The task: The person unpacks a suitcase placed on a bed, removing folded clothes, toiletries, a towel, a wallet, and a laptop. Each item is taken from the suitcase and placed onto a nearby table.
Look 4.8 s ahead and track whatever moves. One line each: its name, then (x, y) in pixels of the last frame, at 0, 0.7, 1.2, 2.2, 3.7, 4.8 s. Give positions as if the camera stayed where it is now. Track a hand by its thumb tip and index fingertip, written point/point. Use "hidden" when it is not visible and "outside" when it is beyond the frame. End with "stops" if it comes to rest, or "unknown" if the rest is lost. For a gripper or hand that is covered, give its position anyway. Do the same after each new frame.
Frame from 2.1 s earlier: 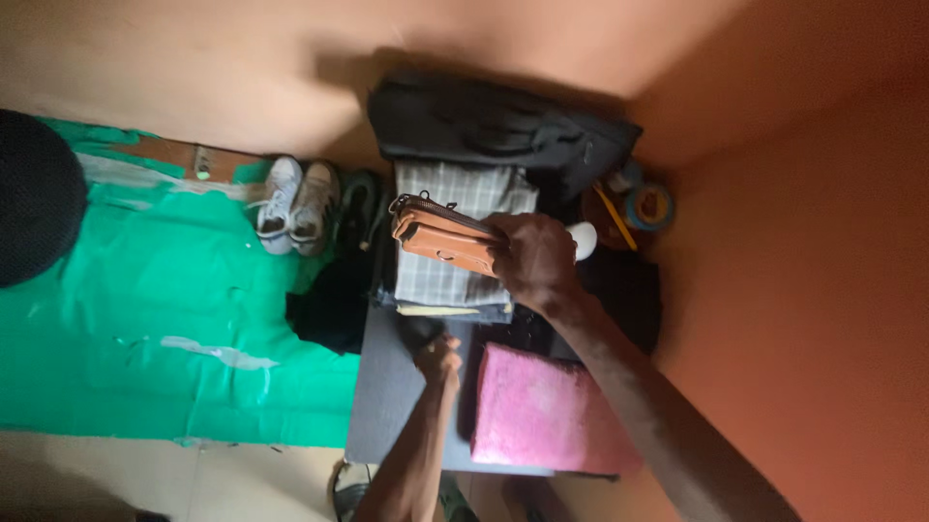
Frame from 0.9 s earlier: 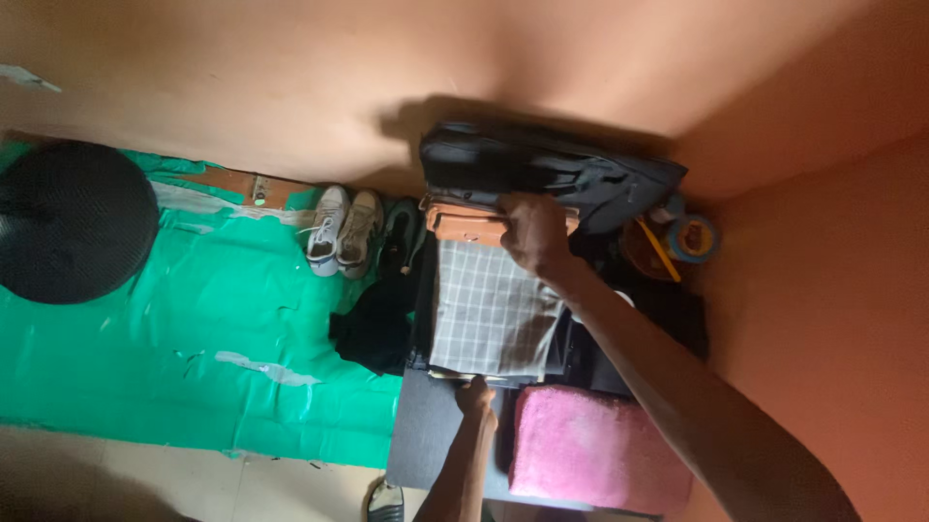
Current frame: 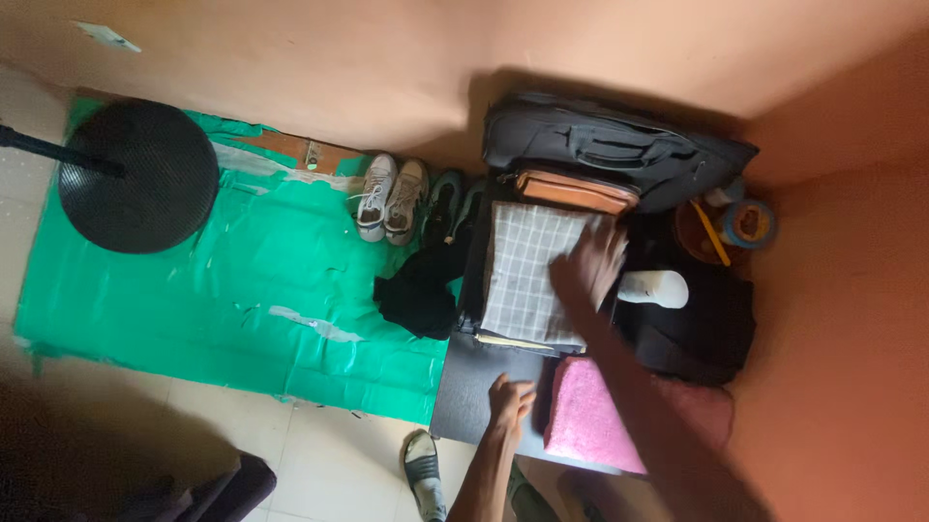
left hand: (518, 379)/(515, 374) (520, 390)/(520, 384) outside outside outside outside
right hand: (575, 264)/(592, 227) (525, 463)/(526, 435) outside outside outside outside

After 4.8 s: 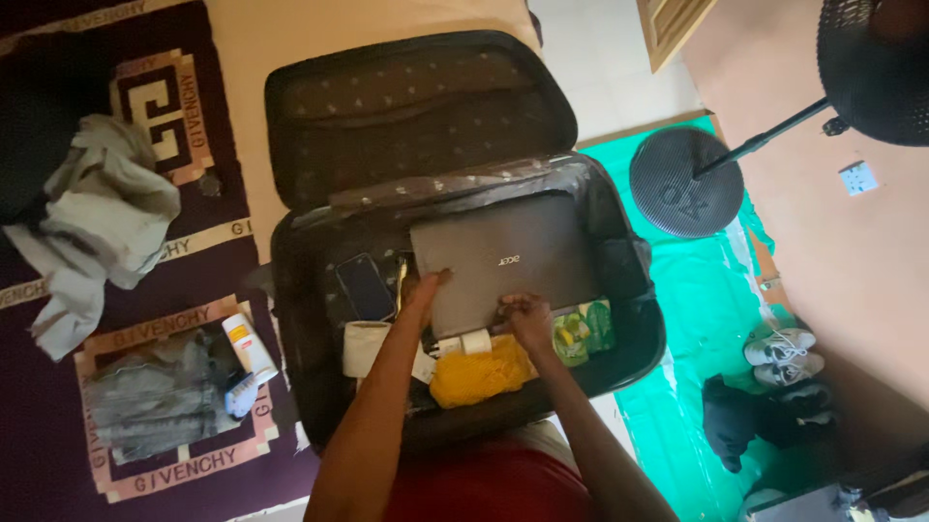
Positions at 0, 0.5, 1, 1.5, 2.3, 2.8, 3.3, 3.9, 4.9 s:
dark gray Acer laptop: (505, 262) (487, 262) (509, 317) outside outside outside outside outside outside
left hand: (453, 274)/(435, 276) (428, 282)/(426, 267) (413, 321)/(424, 288) outside outside outside outside outside outside
right hand: (510, 310)/(504, 302) (531, 298)/(526, 286) (553, 381)/(541, 391) outside outside outside outside outside outside

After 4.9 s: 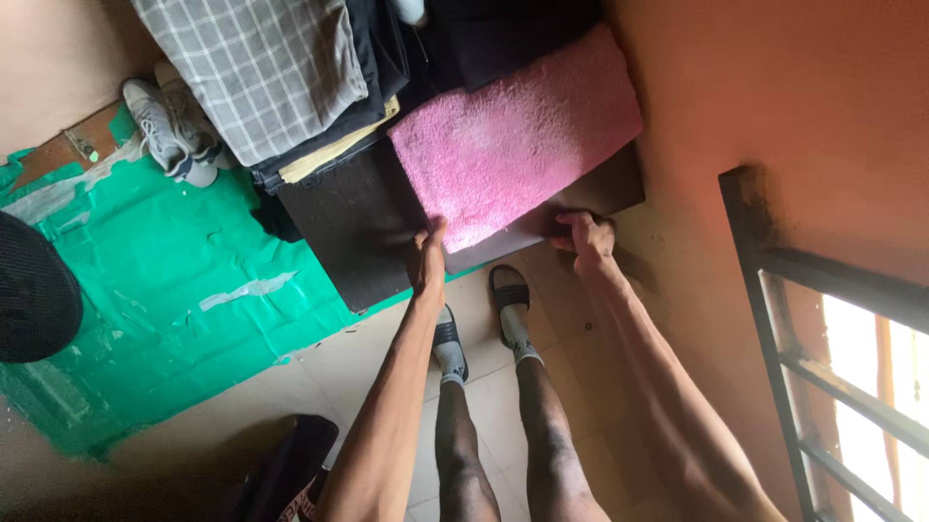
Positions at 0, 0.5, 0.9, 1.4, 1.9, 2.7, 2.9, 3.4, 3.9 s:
folded pink towel: (518, 141) (515, 151) (512, 154) (518, 166) (526, 166) (491, 184) stops
left hand: (437, 215)/(435, 229) (448, 214)/(432, 221) (449, 214)/(432, 224) (458, 222)/(427, 221) (450, 252)/(430, 240) outside outside outside/(298, 503) (424, 262)/(394, 264)
right hand: (567, 215)/(567, 220) (600, 197)/(592, 199) (579, 143)/(582, 152) (573, 192)/(573, 204) (560, 233)/(546, 232) outside outside (368, 331)/(360, 316) (409, 101)/(420, 87)

